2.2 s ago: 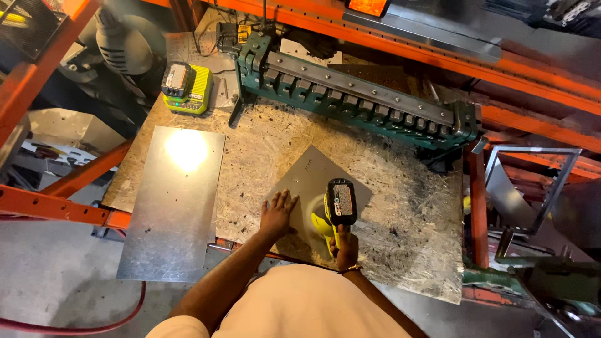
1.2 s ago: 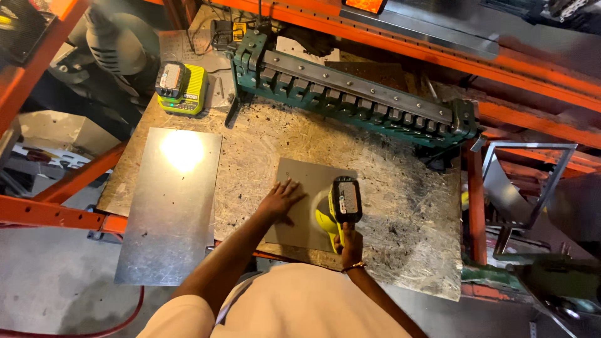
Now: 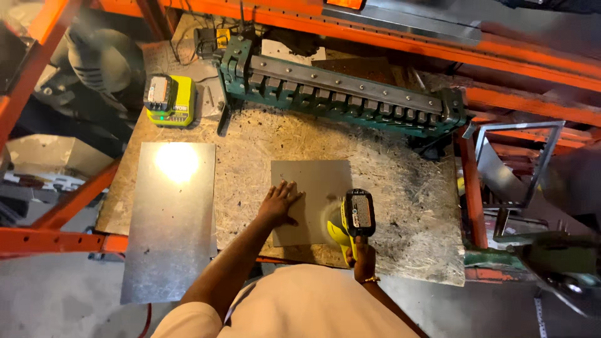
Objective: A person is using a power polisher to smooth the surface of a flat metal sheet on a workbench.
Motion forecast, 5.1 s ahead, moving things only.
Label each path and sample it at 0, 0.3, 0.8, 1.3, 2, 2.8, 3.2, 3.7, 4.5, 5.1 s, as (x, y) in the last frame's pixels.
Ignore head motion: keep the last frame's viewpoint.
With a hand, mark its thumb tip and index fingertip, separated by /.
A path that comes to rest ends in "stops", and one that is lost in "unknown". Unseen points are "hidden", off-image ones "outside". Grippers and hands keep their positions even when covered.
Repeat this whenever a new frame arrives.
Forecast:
yellow-green cordless polisher: (350, 222) (358, 226) (358, 221) (346, 213) (340, 213) (350, 202) (352, 199) (354, 197) (351, 200) (331, 195)
small square gray metal sheet: (312, 202) (313, 203) (310, 205) (308, 202) (313, 215) (312, 213) (310, 209) stops
left hand: (295, 227)/(303, 192) (297, 227)/(304, 194) (295, 238)/(304, 196) (317, 216)/(302, 196) (317, 229)/(307, 202) (319, 236)/(311, 196) (314, 235)/(311, 195) (311, 208)/(301, 189) (320, 219)/(299, 191) (316, 232)/(298, 197)
right hand: (358, 236)/(350, 253) (365, 239)/(351, 254) (365, 233)/(350, 249) (353, 224)/(343, 243) (354, 232)/(345, 225) (361, 212)/(353, 231) (364, 207)/(356, 227) (367, 204)/(357, 224) (364, 210)/(356, 230) (343, 203)/(340, 221)

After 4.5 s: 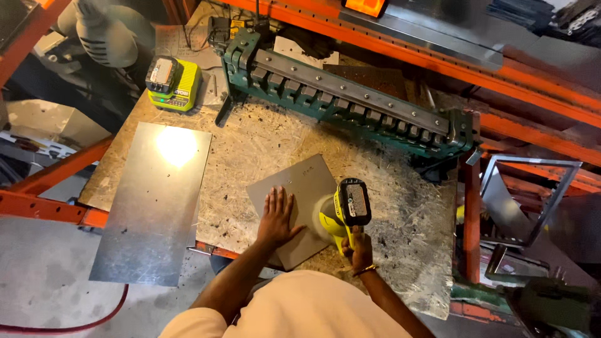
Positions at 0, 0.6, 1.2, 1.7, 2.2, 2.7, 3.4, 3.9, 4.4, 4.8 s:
yellow-green cordless polisher: (343, 212) (322, 204) (319, 188) (319, 183) (328, 203) (325, 216) (353, 219) (341, 220) stops
small square gray metal sheet: (297, 210) (297, 214) (295, 217) (295, 218) (296, 213) (298, 216) (299, 214) (301, 218) stops
left hand: (307, 226)/(291, 194) (302, 239)/(288, 201) (300, 240)/(289, 200) (300, 239)/(289, 200) (301, 238)/(290, 200) (301, 227)/(289, 201) (301, 227)/(288, 200) (297, 222)/(290, 205) (294, 230)/(301, 197) (303, 230)/(300, 196)
right hand: (354, 224)/(343, 244) (333, 213)/(328, 232) (330, 194)/(323, 214) (327, 191)/(321, 213) (341, 211)/(334, 230) (336, 227)/(329, 247) (361, 229)/(347, 247) (348, 230)/(337, 248) stops

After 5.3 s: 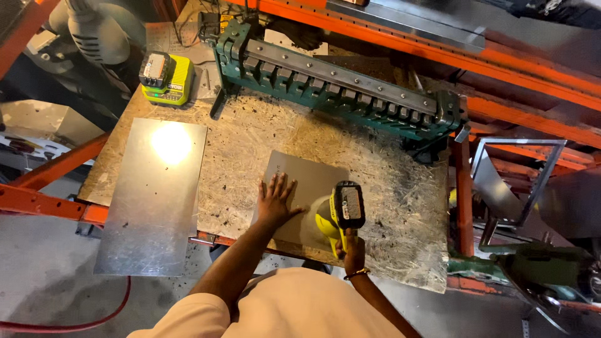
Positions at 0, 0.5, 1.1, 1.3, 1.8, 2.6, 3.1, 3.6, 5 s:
yellow-green cordless polisher: (339, 216) (334, 221) (351, 212) (355, 210) (342, 212) (325, 225) (325, 224) (342, 204) (326, 183)
left hand: (305, 212)/(296, 180) (301, 206)/(291, 183) (279, 221)/(300, 185) (281, 212)/(298, 184) (293, 225)/(296, 180) (297, 219)/(292, 175) (289, 222)/(292, 180) (286, 225)/(293, 181) (283, 228)/(292, 183)
right hand: (349, 226)/(338, 245) (344, 234)/(335, 253) (356, 223)/(344, 241) (361, 219)/(348, 238) (350, 221)/(341, 238) (336, 237)/(328, 257) (333, 237)/(328, 254) (350, 212)/(337, 231) (331, 188)/(331, 203)

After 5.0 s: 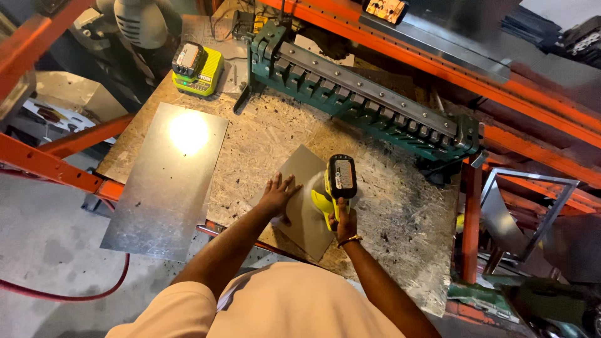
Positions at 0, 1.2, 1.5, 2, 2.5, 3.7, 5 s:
yellow-green cordless polisher: (334, 190) (320, 221) (325, 227) (328, 219) (335, 224) (339, 226) (342, 219)
left hand: (286, 229)/(301, 186) (285, 224)/(301, 187) (282, 207)/(299, 193) (286, 221)/(288, 197) (286, 218)/(296, 182) (294, 225)/(288, 204) (289, 219)/(300, 179)
right hand: (339, 196)/(337, 211) (331, 240)/(323, 255) (334, 240)/(325, 255) (336, 231)/(327, 250) (342, 237)/(332, 252) (348, 240)/(334, 250) (350, 230)/(337, 249)

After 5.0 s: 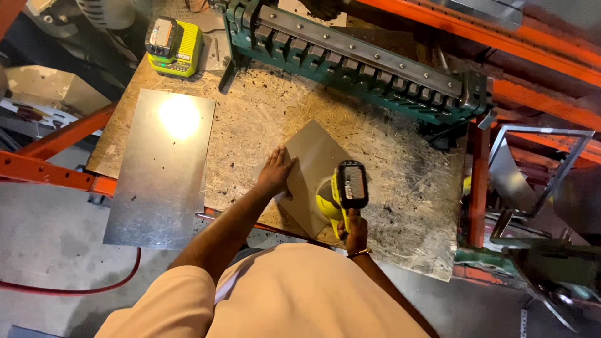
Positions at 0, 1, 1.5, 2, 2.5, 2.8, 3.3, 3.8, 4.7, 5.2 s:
yellow-green cordless polisher: (343, 196) (341, 201) (355, 180) (360, 167) (334, 178) (330, 193) (315, 200) (322, 201) (333, 155) (309, 134)
left hand: (289, 200)/(297, 158) (295, 205)/(291, 161) (294, 208)/(291, 165) (294, 209)/(292, 165) (294, 209)/(292, 165) (287, 209)/(291, 166) (271, 196)/(289, 171) (274, 200)/(288, 174) (273, 197)/(289, 176) (276, 193)/(290, 175)
right hand: (352, 207)/(339, 227) (346, 213)/(335, 230) (360, 187)/(348, 203) (366, 172)/(353, 193) (343, 187)/(332, 205) (341, 202)/(330, 219) (323, 217)/(320, 228) (334, 214)/(330, 221) (341, 161)/(332, 179) (316, 138)/(309, 161)

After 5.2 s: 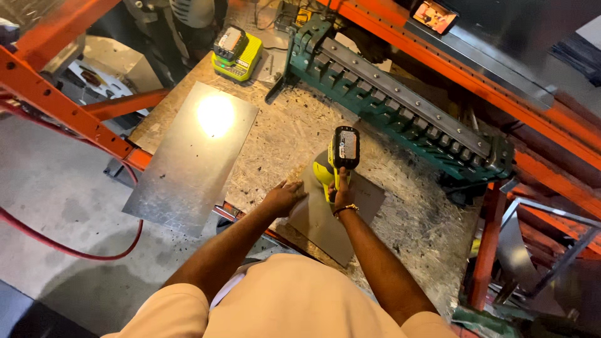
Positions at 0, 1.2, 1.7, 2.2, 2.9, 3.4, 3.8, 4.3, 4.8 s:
yellow-green cordless polisher: (336, 161) (356, 200) (382, 202) (378, 195) (362, 217) (363, 213) (354, 210) (350, 221) (349, 218)
left hand: (289, 208)/(306, 195) (287, 219)/(307, 197) (287, 221)/(307, 198) (287, 223)/(305, 198) (290, 225)/(307, 200) (311, 247)/(312, 217) (328, 208)/(315, 203) (327, 187)/(318, 199) (324, 189)/(315, 200)
right hand: (342, 165)/(330, 185) (360, 209)/(346, 226) (386, 208)/(371, 221) (383, 202)/(376, 213) (368, 227)/(352, 242) (368, 224)/(354, 240) (362, 224)/(349, 238) (349, 234)/(333, 249) (352, 232)/(337, 245)

